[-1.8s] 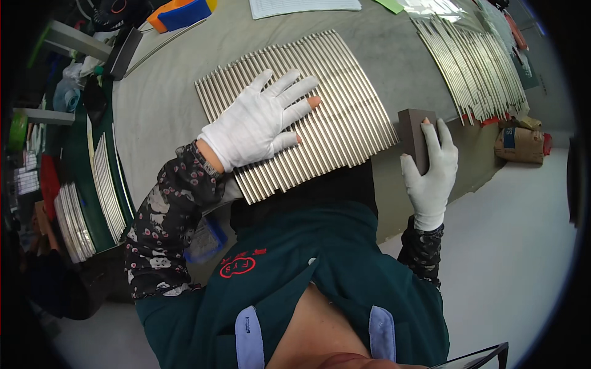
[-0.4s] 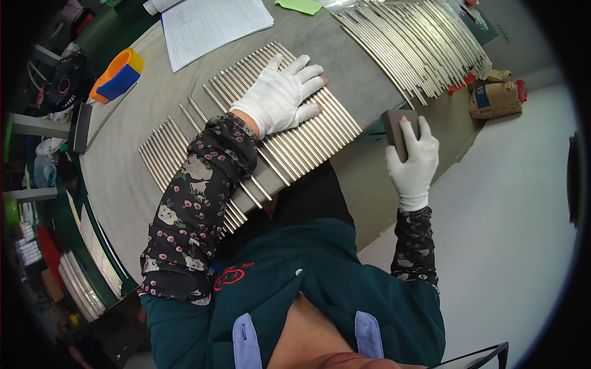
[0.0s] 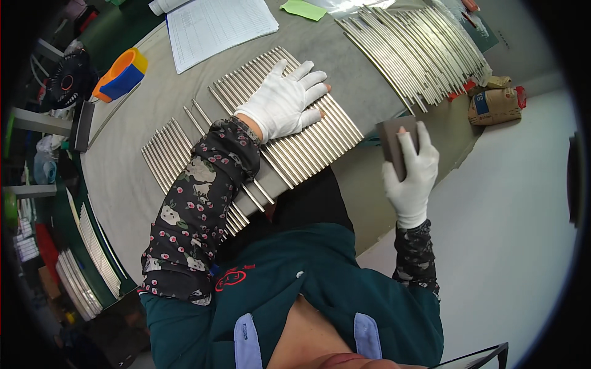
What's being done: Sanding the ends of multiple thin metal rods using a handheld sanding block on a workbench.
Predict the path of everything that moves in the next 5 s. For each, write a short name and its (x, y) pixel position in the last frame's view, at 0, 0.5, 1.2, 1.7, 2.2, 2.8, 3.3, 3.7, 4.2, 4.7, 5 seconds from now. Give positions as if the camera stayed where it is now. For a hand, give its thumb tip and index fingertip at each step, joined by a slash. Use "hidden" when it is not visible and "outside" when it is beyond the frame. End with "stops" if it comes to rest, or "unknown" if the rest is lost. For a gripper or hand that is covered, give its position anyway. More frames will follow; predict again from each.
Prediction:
dark gray sanding block: (397, 144) (387, 146) (379, 143) (351, 114) (376, 144) (378, 176) (373, 174) (383, 170) (352, 163) (323, 140) (327, 148)
left hand: (318, 113)/(322, 84) (315, 118)/(321, 82) (319, 119)/(322, 81) (319, 121)/(322, 82) (316, 117)/(320, 80) (313, 111)/(319, 68) (259, 124)/(260, 81) (279, 139)/(290, 96) (273, 141)/(287, 99) stops
right hand: (390, 163)/(402, 131) (383, 170)/(390, 135) (384, 167)/(378, 133) (355, 139)/(350, 105) (379, 169)/(374, 137) (379, 199)/(379, 168) (375, 197)/(374, 164) (379, 195)/(387, 160) (352, 194)/(352, 152) (325, 167)/(320, 129) (332, 177)/(324, 138)

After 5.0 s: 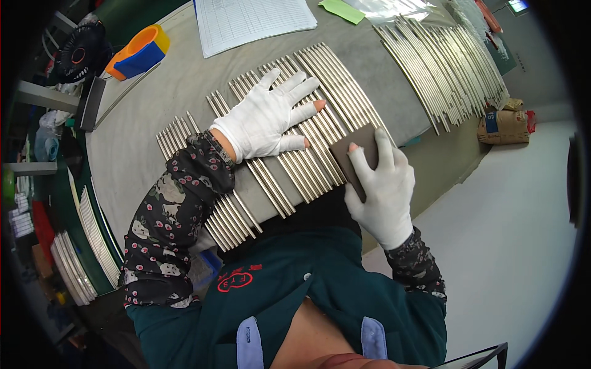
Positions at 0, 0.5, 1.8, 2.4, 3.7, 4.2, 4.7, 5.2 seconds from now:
dark gray sanding block: (355, 156) (375, 178) (350, 145) (371, 170) (365, 203) (359, 187) (353, 195) (367, 212)
left hand: (302, 144)/(320, 101) (296, 146)/(313, 103) (298, 143)/(312, 103) (299, 143)/(314, 104) (297, 146)/(312, 105) (308, 137)/(323, 97) (311, 131)/(326, 93) (318, 131)/(331, 92)
right hand: (355, 185)/(354, 146) (373, 209)/(377, 169) (354, 176)/(355, 137) (371, 197)/(373, 159) (364, 228)/(364, 193) (359, 218)/(360, 177) (351, 225)/(353, 187) (363, 236)/(367, 203)

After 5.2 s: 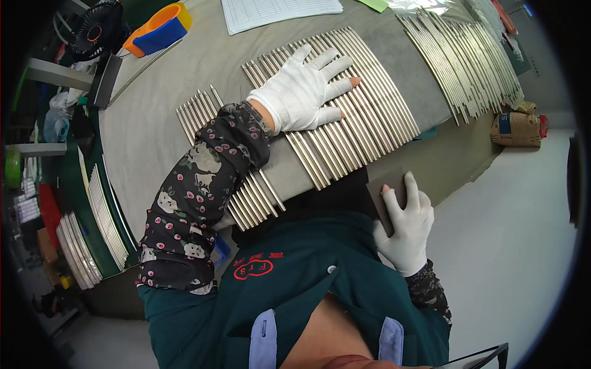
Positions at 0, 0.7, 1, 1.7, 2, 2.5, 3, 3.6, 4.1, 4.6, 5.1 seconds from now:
dark gray sanding block: (387, 197) (426, 161) (413, 167) (345, 169) (334, 161) (316, 135) (340, 168) (338, 180) (302, 139) (338, 182) (299, 126)
row of thin metal rods: (307, 132) (293, 125) (309, 115) (310, 117) (310, 116) (312, 115) (313, 114) (314, 115) (306, 101) (312, 114) (311, 107)
left hand: (339, 113)/(353, 75) (233, 158)/(226, 105) (290, 124)/(290, 74) (258, 118)/(267, 77) (259, 116)/(270, 77) unknown
right hand: (382, 222)/(387, 187) (416, 186)/(434, 147) (404, 194)/(419, 155) (345, 201)/(344, 157) (337, 191)/(332, 149) (320, 164)/(313, 122) (347, 201)/(337, 161) (341, 214)/(333, 171) (309, 168)/(299, 126) (345, 215)/(334, 174) (306, 155)/(297, 113)

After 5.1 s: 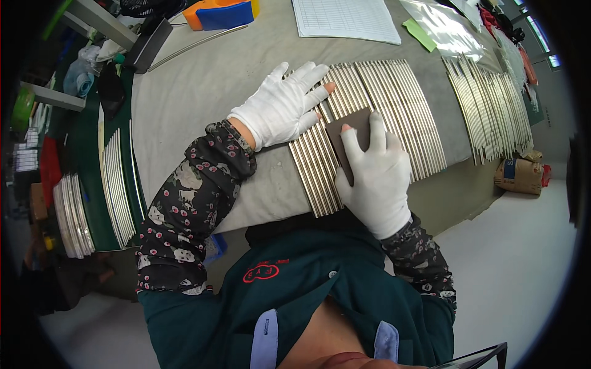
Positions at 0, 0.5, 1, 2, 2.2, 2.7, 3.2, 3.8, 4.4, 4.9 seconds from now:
dark gray sanding block: (349, 140) (355, 171) (344, 150) (334, 139) (352, 181) (365, 178) (348, 173) (379, 181) (362, 171) (394, 190)
left hand: (313, 113)/(328, 81) (309, 115)/(324, 82) (310, 117)/(320, 82) (318, 115)/(322, 76) (316, 115)/(320, 78) (315, 96)/(312, 53) (308, 105)/(304, 70) (314, 96)/(308, 55) (322, 101)/(312, 63) (318, 96)/(321, 51)
right hand: (348, 168)/(351, 128) (351, 198)/(354, 158) (344, 184)/(344, 141) (333, 170)/(335, 127) (351, 207)/(351, 167) (361, 209)/(365, 167) (348, 199)/(346, 157) (377, 212)/(381, 171) (362, 200)/(361, 160) (385, 217)/(396, 179)

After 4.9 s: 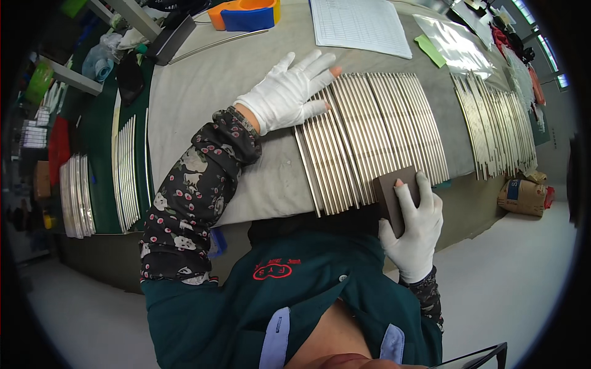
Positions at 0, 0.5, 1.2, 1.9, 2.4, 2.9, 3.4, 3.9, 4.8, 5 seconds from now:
dark gray sanding block: (397, 196) (376, 194) (333, 133) (329, 126) (350, 170) (336, 154) (325, 131) (342, 166) (364, 183) (354, 185)
row of thin metal rods: (368, 140) (363, 140) (361, 140) (362, 139) (359, 132) (359, 133) (361, 136) (358, 129) (363, 138) (362, 139)
left hand: (330, 102)/(336, 60) (299, 122)/(319, 89) (293, 125)/(311, 92) (292, 126)/(309, 91) (293, 128)/(306, 92) (292, 140)/(307, 101) (294, 140)/(308, 101) (289, 146)/(308, 105) (308, 137)/(324, 94) (296, 148)/(312, 106)
right hand: (387, 224)/(400, 185) (367, 225)/(375, 183) (336, 162)/(340, 121) (331, 156)/(334, 118) (351, 202)/(351, 157) (337, 183)/(338, 140) (326, 158)/(327, 119) (343, 198)/(343, 154) (360, 216)/(363, 170) (349, 215)/(354, 174)

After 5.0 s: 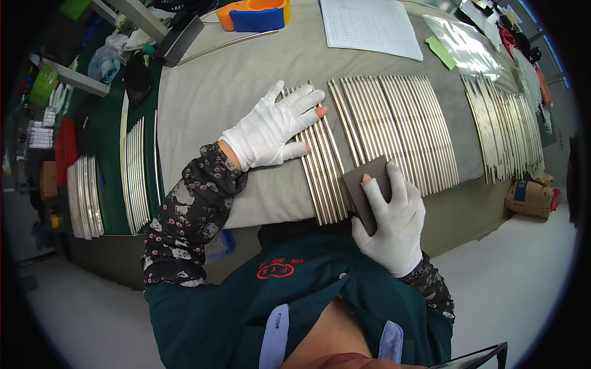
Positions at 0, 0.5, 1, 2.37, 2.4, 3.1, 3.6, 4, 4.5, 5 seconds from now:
dark gray sanding block: (367, 189) (343, 153) (367, 202) (359, 190) (359, 190) (343, 191) (359, 192) (336, 163) (334, 173) (325, 147)
left hand: (309, 150)/(326, 108) (313, 158)/(325, 109) (311, 150)/(323, 108) (302, 156)/(319, 112) (302, 157)/(318, 113) (301, 171)/(316, 127) (298, 167)/(315, 124) (300, 173)/(317, 127) (294, 173)/(310, 128) (291, 171)/(309, 129)
right hand: (361, 219)/(367, 179) (342, 184)/(346, 141) (365, 235)/(365, 191) (353, 225)/(353, 184) (354, 224)/(355, 183) (344, 219)/(341, 178) (357, 222)/(357, 181) (335, 192)/(338, 151) (333, 204)/(333, 163) (326, 174)/(327, 134)

